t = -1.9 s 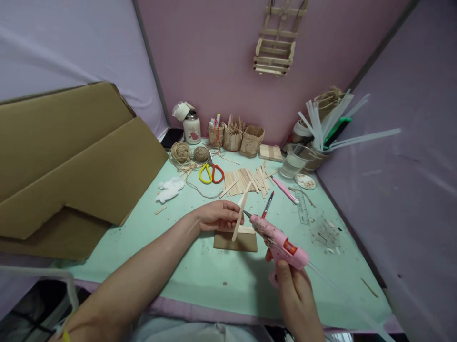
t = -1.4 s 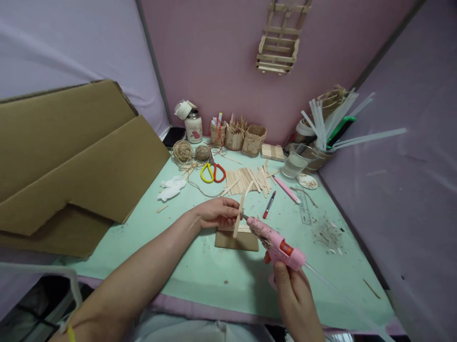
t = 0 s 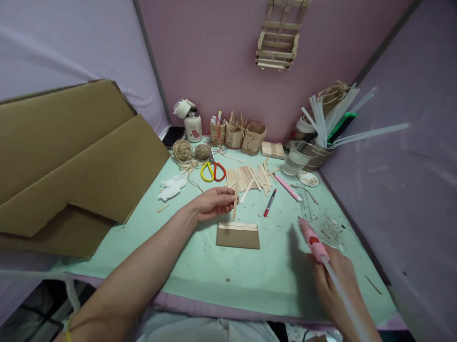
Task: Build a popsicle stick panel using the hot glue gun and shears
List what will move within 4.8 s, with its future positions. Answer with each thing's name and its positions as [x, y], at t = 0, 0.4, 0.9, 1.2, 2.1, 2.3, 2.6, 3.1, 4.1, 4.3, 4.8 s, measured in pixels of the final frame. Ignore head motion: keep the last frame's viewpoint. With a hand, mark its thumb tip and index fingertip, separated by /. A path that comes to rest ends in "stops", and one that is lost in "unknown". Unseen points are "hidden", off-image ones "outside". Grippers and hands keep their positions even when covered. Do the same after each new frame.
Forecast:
pink hot glue gun: [314, 251] [331, 253] [333, 257] stops
wooden popsicle stick: [235, 202] [246, 228] [246, 233] [246, 233] [238, 232] stops
left hand: [238, 199]/[236, 197] [238, 227]/[238, 232] [234, 232]/[232, 237] [236, 233]/[236, 236] [217, 229]/[221, 229] [217, 229]/[221, 229] [218, 229]/[221, 230] [218, 229]/[222, 229] [230, 254]/[233, 243] [228, 252]/[234, 242] [221, 245]/[226, 233]

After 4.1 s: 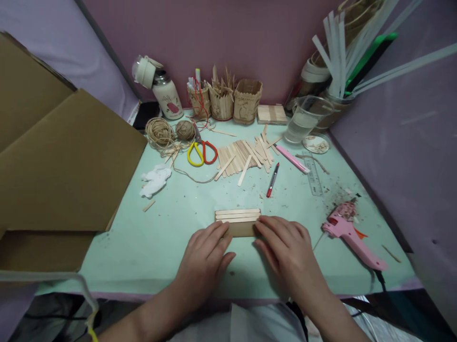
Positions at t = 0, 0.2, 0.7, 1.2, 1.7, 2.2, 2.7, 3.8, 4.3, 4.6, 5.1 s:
left hand: [230, 248]/[233, 236] [229, 246]/[234, 234] [220, 239]/[223, 226] [220, 241]/[221, 229] [221, 240]/[221, 229] [220, 240]/[221, 228] [231, 241]/[234, 228] [237, 247]/[235, 227] [243, 257]/[236, 233] [220, 244]/[220, 226] [226, 244]/[221, 219]
right hand: [261, 236]/[255, 224] [257, 240]/[251, 228] [261, 233]/[262, 224] [261, 233]/[262, 223] [260, 233]/[260, 225] [260, 231]/[262, 223] [260, 229]/[255, 214] [253, 234]/[250, 219] [249, 238]/[245, 222] [258, 234]/[257, 213] [255, 236]/[253, 214]

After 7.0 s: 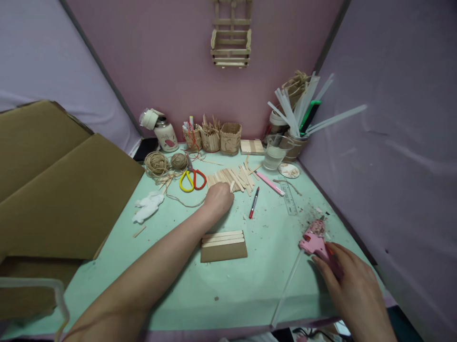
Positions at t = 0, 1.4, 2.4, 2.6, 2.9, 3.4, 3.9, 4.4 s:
pink hot glue gun: [318, 249] [320, 247] [320, 249] [319, 248] [318, 247] [279, 229] [263, 226] [267, 230]
wooden popsicle stick: hidden hidden [237, 178] [234, 186] [220, 213] [223, 252] [227, 270] [229, 279]
pale popsicle stick: [231, 187] [217, 205] stops
left hand: [228, 192]/[227, 192] [232, 183]/[234, 187] [237, 174]/[238, 175] [236, 175]/[234, 174] [221, 199]/[217, 198] [233, 242]/[226, 236] [239, 262]/[238, 255] [237, 273]/[241, 273]
right hand: [315, 257]/[323, 242] [318, 256]/[323, 242] [317, 256]/[323, 242] [312, 252]/[321, 239] [313, 249]/[323, 245] [270, 240]/[265, 238] [240, 239]/[248, 236] [244, 246]/[252, 237]

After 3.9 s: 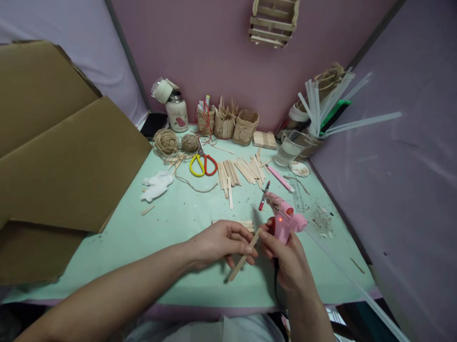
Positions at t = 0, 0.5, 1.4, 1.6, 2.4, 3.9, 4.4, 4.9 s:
pink hot glue gun: [285, 219] [290, 223] [275, 245] [272, 244] [268, 244] [257, 252] [284, 257] hidden
wooden popsicle stick: [244, 256] [248, 265] [225, 218] [226, 220] [225, 221] [221, 204] [218, 201] [242, 229]
left hand: [259, 250]/[253, 243] [260, 260]/[258, 260] [231, 213]/[229, 210] [231, 215]/[230, 213] [231, 217]/[231, 214] [225, 200]/[222, 197] [225, 196]/[221, 193] [241, 231]/[244, 231]
right hand: [259, 228]/[265, 226] [265, 235]/[270, 228] [275, 258]/[250, 253] [273, 260]/[248, 260] [271, 256]/[248, 251] [255, 268]/[244, 258] [283, 270]/[271, 256] unknown

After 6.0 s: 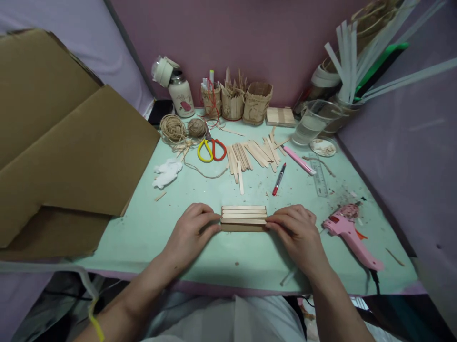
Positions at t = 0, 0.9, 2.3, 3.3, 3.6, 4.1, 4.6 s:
left hand: [218, 221]/[222, 217] [221, 220]/[225, 220] [220, 224]/[224, 219] [235, 242]/[239, 233] [236, 243]/[239, 233] [217, 228]/[221, 214] [222, 235]/[223, 219]
right hand: [268, 220]/[267, 222] [266, 219]/[264, 220] [270, 221]/[267, 218] [256, 238]/[252, 229] [256, 238]/[252, 229] [278, 231]/[276, 218] [267, 232]/[267, 219]

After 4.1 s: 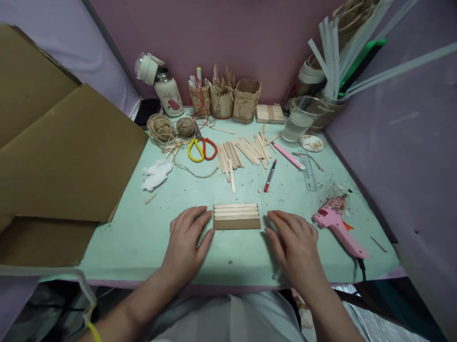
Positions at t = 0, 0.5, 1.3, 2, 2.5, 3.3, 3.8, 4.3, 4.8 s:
left hand: [208, 229]/[212, 214] [215, 235]/[215, 219] [215, 234]/[215, 218] [216, 234]/[217, 219] [236, 246]/[230, 215] [226, 241]/[228, 214] [225, 191]/[229, 192] [225, 183]/[229, 186] [225, 184]/[229, 186]
right hand: [269, 227]/[267, 214] [258, 229]/[258, 216] [259, 227]/[258, 214] [257, 229]/[258, 215] [248, 231]/[247, 213] [248, 229]/[248, 212] [273, 219]/[268, 210] [240, 164]/[239, 160] [240, 174]/[242, 167]

